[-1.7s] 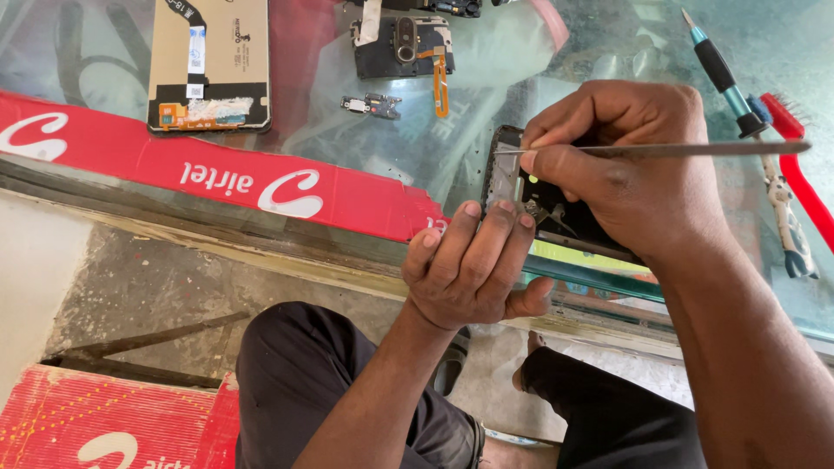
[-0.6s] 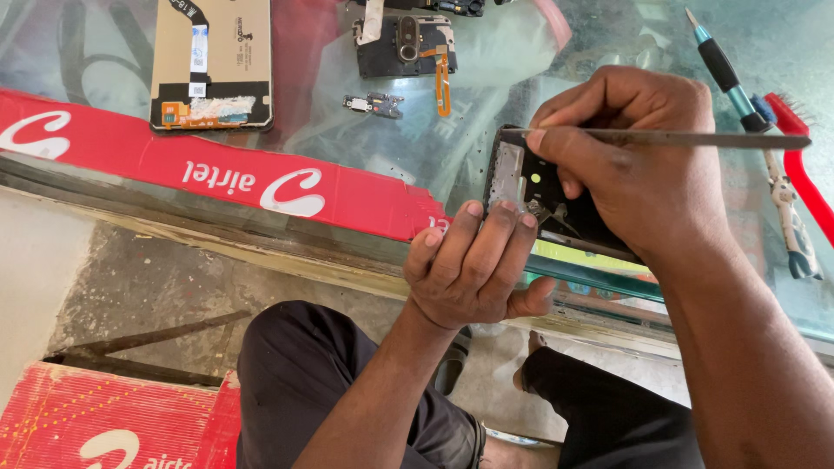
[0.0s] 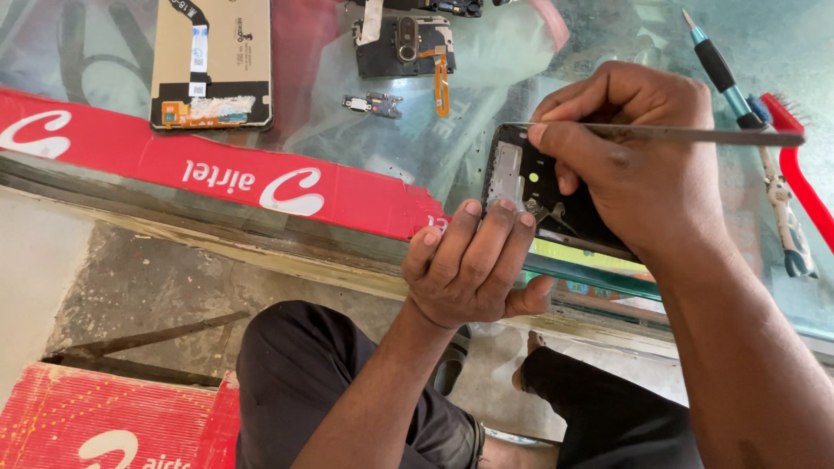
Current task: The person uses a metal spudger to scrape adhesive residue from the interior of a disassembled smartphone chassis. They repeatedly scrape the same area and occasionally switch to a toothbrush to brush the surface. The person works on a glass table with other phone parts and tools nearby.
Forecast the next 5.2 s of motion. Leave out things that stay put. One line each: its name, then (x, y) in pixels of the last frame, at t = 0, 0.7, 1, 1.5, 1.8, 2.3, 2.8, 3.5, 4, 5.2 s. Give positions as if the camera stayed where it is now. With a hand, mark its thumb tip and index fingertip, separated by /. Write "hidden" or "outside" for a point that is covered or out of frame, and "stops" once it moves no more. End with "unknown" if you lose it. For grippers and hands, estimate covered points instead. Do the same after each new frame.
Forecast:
metal tweezers (spudger): (658, 133) (672, 132) (668, 142) (669, 143) (649, 157) (650, 155) (642, 149) (635, 161) (650, 151) (709, 142)
left hand: (541, 281)/(528, 214) (542, 280)/(528, 216) (542, 280)/(529, 213) (548, 279)/(530, 215) (548, 279)/(527, 214) (549, 280)/(528, 215) (547, 278)/(523, 215) (549, 279)/(529, 219) (550, 274)/(529, 216) (523, 274)/(528, 220)
right hand: (545, 129)/(555, 133) (551, 123)/(562, 130) (554, 128)/(564, 138) (553, 126)/(560, 136) (544, 137)/(552, 143) (542, 136)/(551, 142) (534, 138)/(545, 143) (525, 144)/(532, 142) (540, 143)/(553, 144) (592, 76)/(599, 71)

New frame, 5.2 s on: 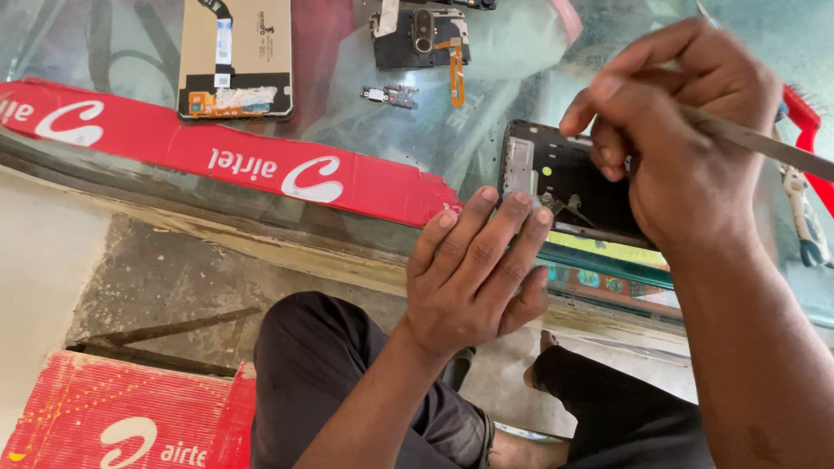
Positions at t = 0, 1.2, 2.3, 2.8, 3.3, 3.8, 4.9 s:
metal tweezers (spudger): (723, 130) (717, 221) (510, 426) (499, 393) (493, 371) (504, 371) (442, 359)
black smartphone chassis: (589, 186) (656, 154) (672, 156) stops
white toothbrush with blue bristles: (796, 189) (796, 189) (796, 189) (796, 189) outside (610, 216) (640, 200)
left hand: (534, 266)/(540, 212) (465, 394)/(458, 370) (517, 427)/(526, 372) (467, 380)/(473, 364) (480, 382)/(468, 382) (495, 380)/(476, 381) (432, 390)/(412, 366)
right hand: (606, 66)/(613, 61) (740, 189)/(727, 182) (512, 453)/(517, 432) (749, 282)/(774, 253) (809, 243)/(814, 224) (629, 261)/(633, 223) (656, 262)/(671, 227)

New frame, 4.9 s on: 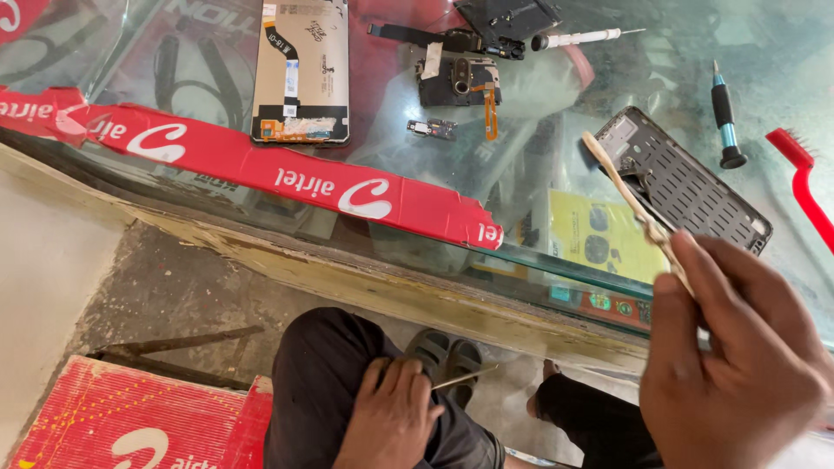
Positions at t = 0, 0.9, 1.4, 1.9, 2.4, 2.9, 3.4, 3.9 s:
metal tweezers (spudger): (450, 382) (436, 281) (579, 133) (590, 137) stops
black smartphone chassis: (682, 186) (659, 238) (665, 258) (688, 263) (688, 263) (688, 263) (690, 273) (690, 272)
white toothbrush with blue bristles: (650, 228) (661, 266) (705, 241) (637, 324) (630, 325) (630, 334) (615, 332) (626, 278)
left hand: (439, 413)/(420, 388) (401, 316)/(400, 298) (569, 149)/(565, 123) (608, 330)/(602, 285) (608, 296)/(601, 282) (607, 302)/(602, 276) (604, 295)/(599, 272) (594, 298)/(596, 274)
right hand: (663, 287)/(677, 254) (693, 272)/(706, 265) (737, 277)/(737, 252) (650, 395)/(661, 354) (620, 366)/(632, 339) (619, 359)/(629, 332) (626, 385)/(633, 364) (634, 338)/(643, 319)

